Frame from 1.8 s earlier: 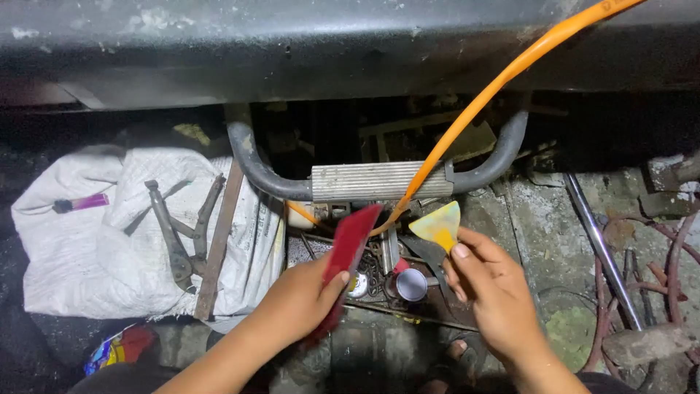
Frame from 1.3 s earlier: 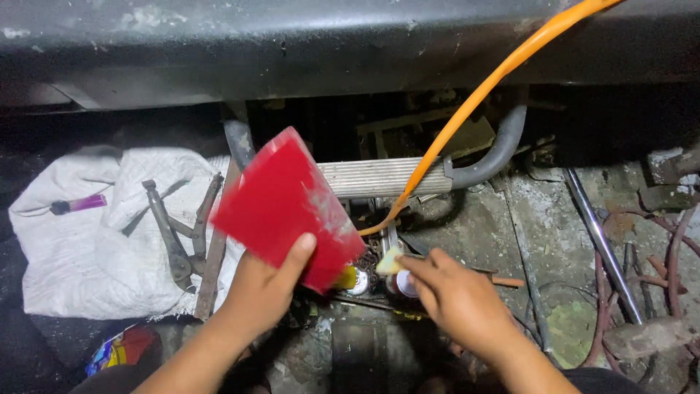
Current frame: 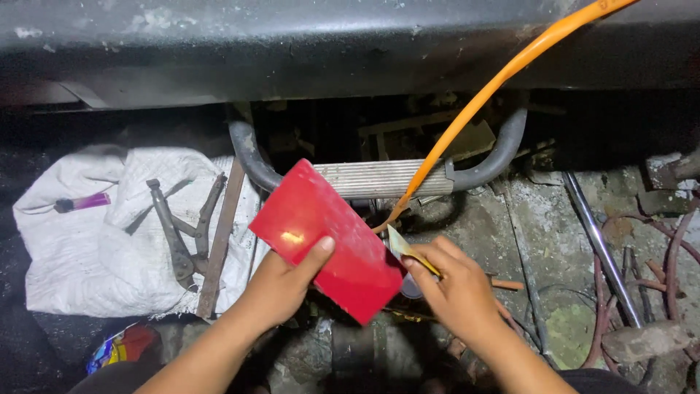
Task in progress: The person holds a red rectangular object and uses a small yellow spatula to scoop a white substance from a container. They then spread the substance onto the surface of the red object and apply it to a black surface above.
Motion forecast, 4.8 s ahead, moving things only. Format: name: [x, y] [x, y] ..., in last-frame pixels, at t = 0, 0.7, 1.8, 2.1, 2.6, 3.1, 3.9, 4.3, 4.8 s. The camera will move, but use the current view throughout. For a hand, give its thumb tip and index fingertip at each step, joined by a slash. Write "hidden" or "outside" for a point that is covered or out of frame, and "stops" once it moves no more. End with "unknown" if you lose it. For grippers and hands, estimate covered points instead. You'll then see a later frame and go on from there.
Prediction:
red rectangular plastic sheet: [327, 241] [360, 267] [353, 264] [337, 261] [304, 217] [323, 233] [318, 232] [322, 236] [364, 291]
small yellow spatula: [402, 246] [389, 257] [392, 250] [417, 231] [395, 265] [397, 251] [379, 251] [422, 240] [398, 253]
left hand: [329, 241]/[337, 243] [349, 292]/[367, 255] [325, 295]/[347, 246] [346, 266]/[340, 287] [297, 221]/[299, 207] [338, 249]/[343, 242] [320, 233]/[329, 244] [332, 252]/[337, 246] [354, 303]/[373, 249]
right hand: [410, 263]/[404, 251] [401, 270]/[389, 272] [410, 268]/[392, 257] [428, 253]/[418, 227] [399, 283]/[394, 265] [416, 267]/[404, 242] [407, 288]/[383, 255] [437, 264]/[429, 235] [406, 278]/[396, 261]

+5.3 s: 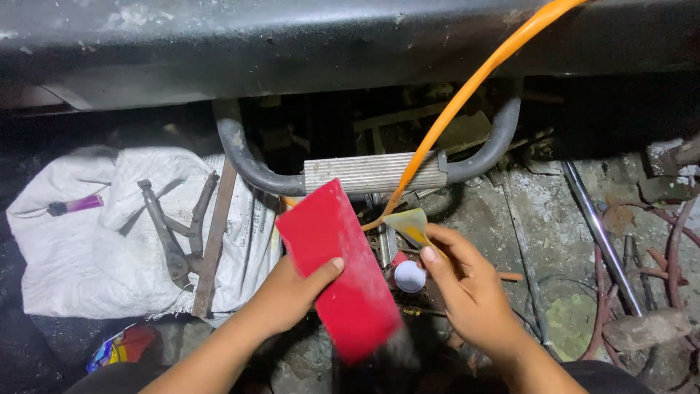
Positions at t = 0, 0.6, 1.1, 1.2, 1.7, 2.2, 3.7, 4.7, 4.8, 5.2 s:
red rectangular plastic sheet: [339, 270] [354, 295] [342, 292] [333, 284] [326, 281] [271, 227] [377, 307] [352, 288] stops
small yellow spatula: [410, 227] [393, 278] [386, 278] [382, 279] [379, 284] [391, 255] [421, 233] [388, 267] [389, 266] [396, 250]
left hand: [339, 259]/[342, 258] [352, 294]/[361, 269] [348, 284]/[342, 264] [340, 276]/[337, 255] [330, 271]/[329, 248] [277, 232]/[272, 211] [382, 322]/[374, 326] [359, 290]/[362, 278] [360, 292]/[363, 286] [358, 286]/[364, 278]
right hand: [427, 252]/[415, 229] [398, 266]/[399, 295] [389, 270]/[373, 303] [386, 272]/[377, 308] [384, 275]/[386, 309] [399, 253]/[419, 284] [429, 230]/[426, 266] [392, 268]/[409, 280] [395, 267]/[409, 278] [406, 260]/[410, 269]

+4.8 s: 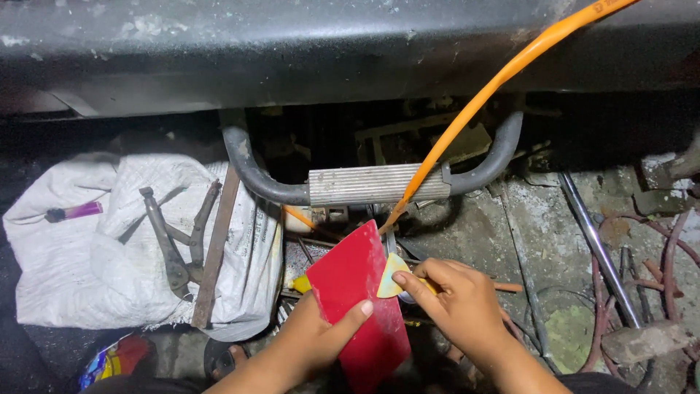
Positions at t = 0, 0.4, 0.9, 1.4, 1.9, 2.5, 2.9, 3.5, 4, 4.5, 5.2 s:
red rectangular plastic sheet: [360, 304] [359, 303] [345, 290] [319, 266] [343, 307] [343, 292] [322, 277] [360, 302] [341, 288] [317, 254] [349, 247]
small yellow spatula: [396, 278] [403, 262] [384, 268] [404, 263] [394, 271] [383, 274] [402, 246] [396, 262] [382, 276] [404, 258] [388, 262]
left hand: [367, 305]/[370, 298] [365, 298]/[371, 290] [338, 268]/[343, 254] [329, 272]/[334, 256] [361, 300]/[375, 263] [337, 267]/[339, 256] [319, 264]/[322, 256] [361, 312]/[378, 266] [333, 263]/[338, 254] [329, 259]/[336, 266] [342, 276]/[355, 235]
right hand: [402, 280]/[415, 290] [413, 272]/[417, 281] [410, 285]/[389, 260] [419, 276]/[414, 269] [408, 277]/[401, 278] [410, 289]/[391, 269] [429, 270]/[412, 245] [409, 278]/[394, 275] [406, 291]/[392, 267] [421, 272]/[409, 256] [402, 277]/[386, 266]

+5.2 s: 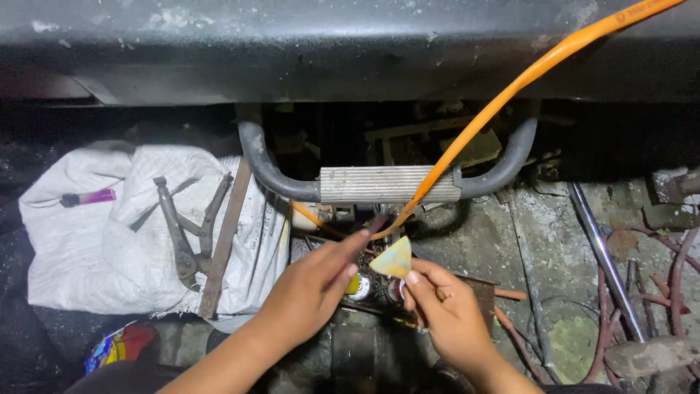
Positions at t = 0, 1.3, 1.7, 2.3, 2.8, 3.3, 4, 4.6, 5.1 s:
red rectangular plastic sheet: [359, 243] [349, 258] [338, 265] [382, 286] [354, 274] [361, 279] [337, 229] [331, 201] [330, 203]
small yellow spatula: [396, 260] [420, 248] [378, 264] [388, 251] [381, 254] [406, 213] [453, 136] [400, 5] outside
left hand: [351, 271]/[366, 232] [352, 264]/[356, 255] [339, 249]/[348, 256] [351, 300]/[388, 257] [360, 264]/[366, 276] [358, 293]/[371, 246] [332, 211]/[342, 224] [327, 188]/[336, 203] [330, 190]/[342, 198]
right hand: [410, 276]/[393, 264] [434, 265]/[417, 250] [400, 292]/[383, 261] [402, 285]/[384, 283] [403, 284]/[389, 251] [391, 268]/[376, 279] [483, 174]/[472, 136] [449, 25]/[406, 3] [398, 5]/outside

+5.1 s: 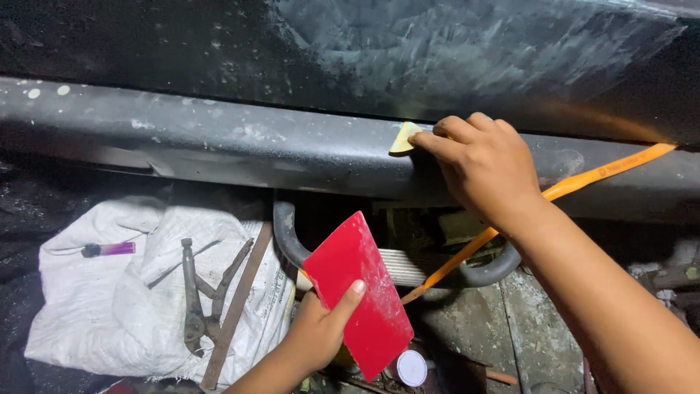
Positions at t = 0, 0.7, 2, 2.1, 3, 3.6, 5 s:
red rectangular plastic sheet: [359, 295] [353, 320] [358, 331] [367, 352] [382, 352] [347, 328] [333, 333]
small yellow spatula: [408, 138] [430, 309] [430, 332] [414, 330] [420, 340] [390, 347] [395, 346]
left hand: [361, 286]/[368, 290] [350, 303]/[356, 300] [364, 334]/[361, 314] [374, 345]/[372, 355] [345, 375]/[384, 332] [355, 331]/[357, 329] [350, 340]/[348, 298]
right hand: [436, 147]/[414, 139] [448, 328]/[441, 304] [449, 356]/[441, 333] [433, 364]/[424, 334] [440, 364]/[425, 339] [411, 380]/[393, 351] [413, 362]/[402, 342]

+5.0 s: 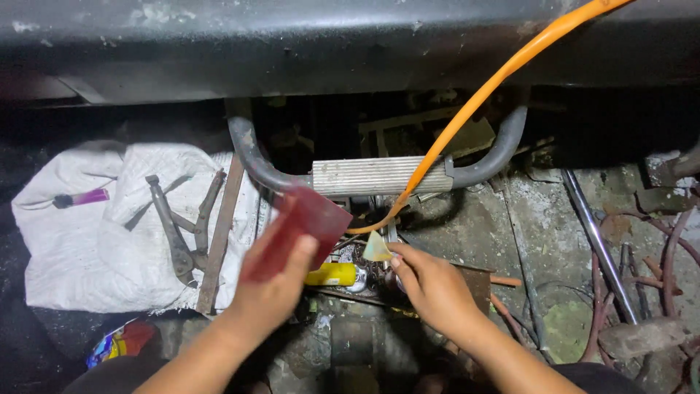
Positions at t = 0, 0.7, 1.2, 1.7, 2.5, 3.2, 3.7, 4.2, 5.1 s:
red rectangular plastic sheet: [297, 235] [347, 256] [328, 233] [346, 232] [365, 274] [324, 209] [362, 238] [321, 207] [347, 237]
small yellow spatula: [378, 250] [401, 231] [368, 257] [404, 223] [374, 230] [369, 240] [389, 226] [367, 243] [381, 224]
left hand: [313, 238]/[314, 202] [353, 252]/[358, 259] [331, 252]/[336, 213] [348, 253]/[346, 232] [354, 291]/[370, 243] [348, 229]/[339, 225] [335, 264]/[363, 218] [342, 227]/[339, 218] [356, 244]/[356, 235]
right hand: [395, 261]/[386, 247] [419, 262]/[409, 229] [384, 268]/[373, 258] [425, 246]/[413, 222] [386, 261]/[383, 268] [392, 264]/[374, 245] [404, 238]/[388, 222] [392, 273]/[374, 252] [399, 248]/[388, 225]

